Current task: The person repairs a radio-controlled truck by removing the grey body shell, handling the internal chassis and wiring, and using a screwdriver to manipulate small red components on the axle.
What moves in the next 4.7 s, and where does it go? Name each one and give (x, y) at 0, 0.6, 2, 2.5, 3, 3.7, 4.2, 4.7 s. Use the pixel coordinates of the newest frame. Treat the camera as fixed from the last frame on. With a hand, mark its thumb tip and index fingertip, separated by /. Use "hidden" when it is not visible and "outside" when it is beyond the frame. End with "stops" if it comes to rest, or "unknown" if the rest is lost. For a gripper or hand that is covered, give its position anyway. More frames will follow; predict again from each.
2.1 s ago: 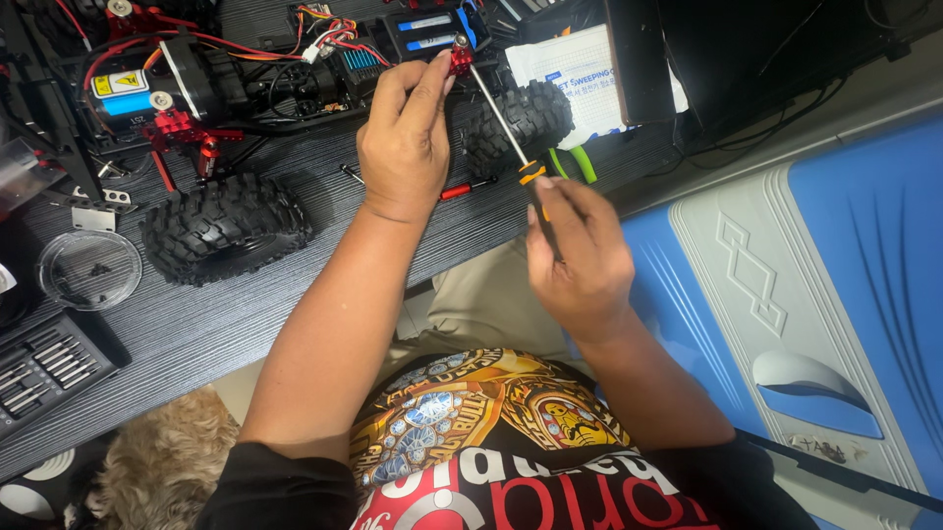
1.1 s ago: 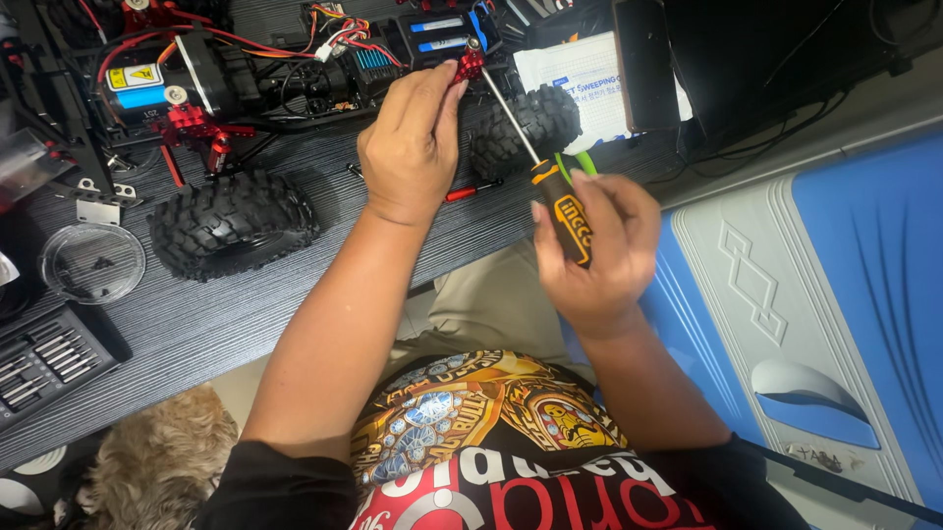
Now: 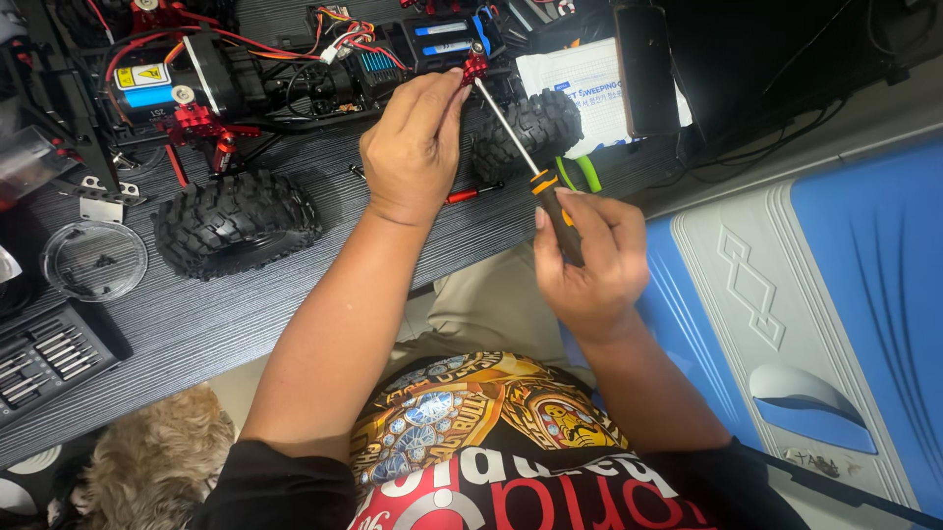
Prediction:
black and orange screwdriver: (542, 181) (537, 180) (521, 191) (511, 194) (508, 195) (513, 191) (509, 190) (520, 185)
left hand: (463, 87)/(457, 71) (462, 87)/(458, 71) (505, 119)/(506, 143) (498, 121)/(503, 141) (482, 109)/(510, 124) (490, 113)/(510, 127) (485, 112)/(505, 138) (490, 112)/(503, 143)
right hand: (544, 213)/(563, 193) (538, 210)/(549, 196) (516, 246)/(552, 209) (509, 250)/(553, 197) (548, 269)/(508, 213) (527, 276)/(533, 196) (519, 278)/(539, 198) (546, 263)/(562, 190)

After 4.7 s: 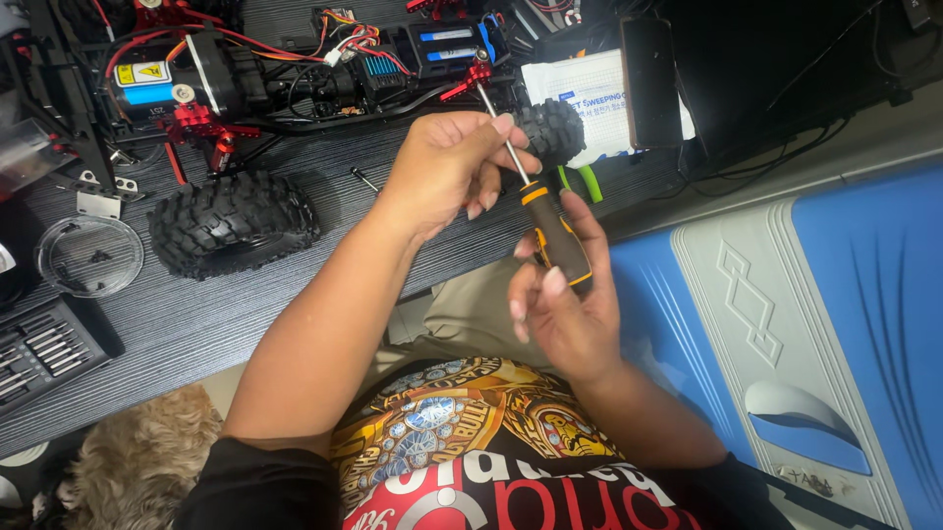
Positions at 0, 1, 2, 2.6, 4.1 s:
left hand: (505, 118)/(516, 149) (511, 126)/(519, 158) (514, 127)/(520, 155) (481, 104)/(482, 141) (516, 129)/(532, 162)
right hand: (556, 271)/(574, 198) (530, 277)/(568, 202) (525, 273)/(567, 200) (532, 264)/(566, 196) (544, 257)/(562, 217)

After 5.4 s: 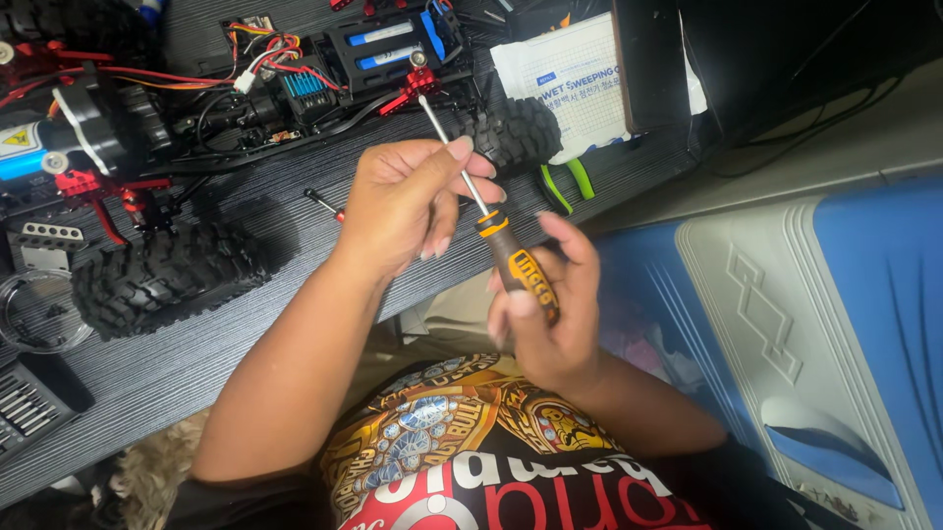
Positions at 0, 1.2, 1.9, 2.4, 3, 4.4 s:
left hand: (454, 143)/(478, 176) (460, 169)/(481, 174) (392, 117)/(439, 131) (393, 106)/(438, 113) (394, 101)/(441, 103) (454, 124)/(464, 118)
right hand: (515, 295)/(547, 219) (493, 300)/(546, 234) (498, 288)/(531, 236) (509, 277)/(536, 233) (499, 279)/(526, 236) (491, 277)/(499, 248)

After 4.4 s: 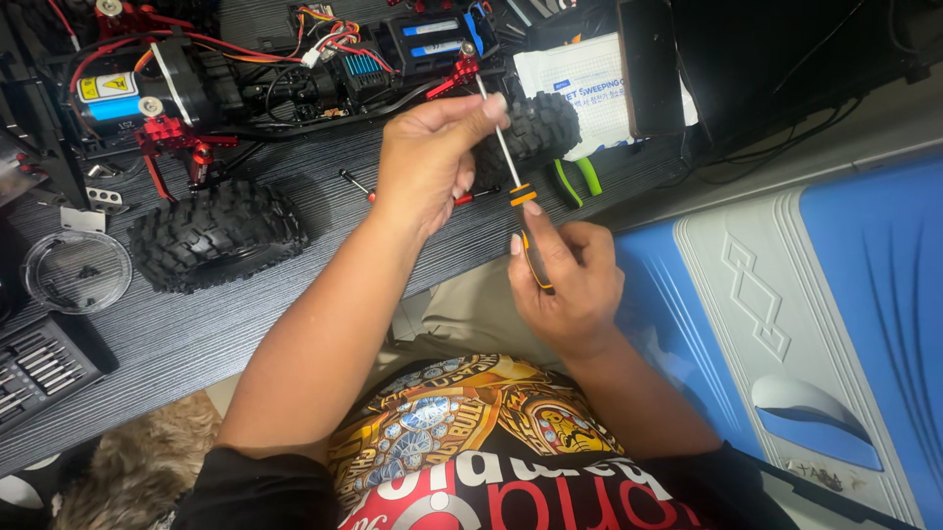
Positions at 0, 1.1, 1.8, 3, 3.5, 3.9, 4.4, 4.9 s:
left hand: (493, 103)/(497, 103) (524, 148)/(528, 175) (517, 137)/(537, 156) (510, 142)/(541, 155) stops
right hand: (517, 244)/(530, 210) (519, 279)/(558, 203) (533, 278)/(517, 247) (582, 261)/(507, 248) (584, 251)/(505, 242) (565, 258)/(514, 246) (575, 249)/(508, 237) (570, 251)/(509, 232)

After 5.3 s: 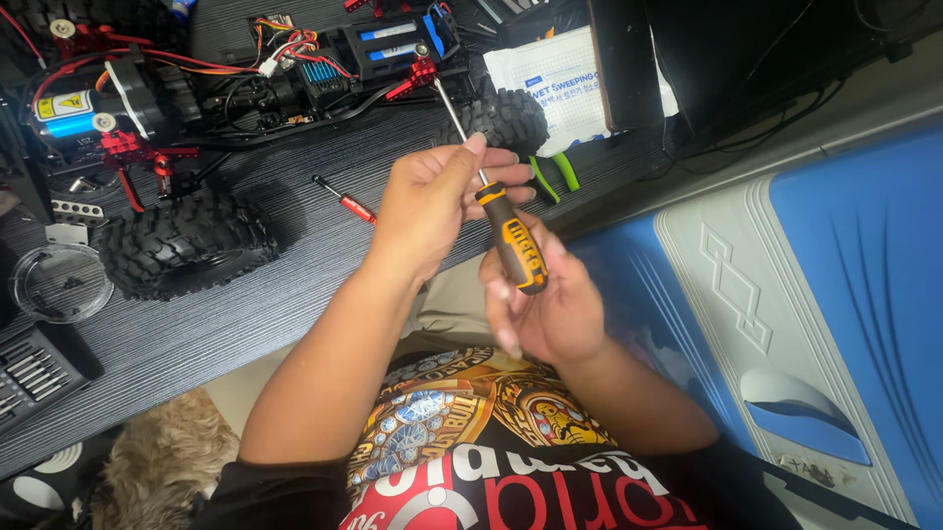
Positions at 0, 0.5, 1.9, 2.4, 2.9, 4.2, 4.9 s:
black and orange screwdriver: (489, 193) (484, 193) (387, 198) (352, 179) (378, 191) stops
left hand: (479, 140)/(510, 159) (472, 136)/(501, 155) (387, 136)/(401, 167) (372, 123)/(381, 147) (400, 143)/(404, 159) stops
right hand: (540, 246)/(498, 214) (536, 253)/(493, 217) (490, 132)/(502, 140) (422, 82)/(420, 93) (421, 81)/(433, 74) (412, 84)/(430, 79) (414, 85)/(430, 79)

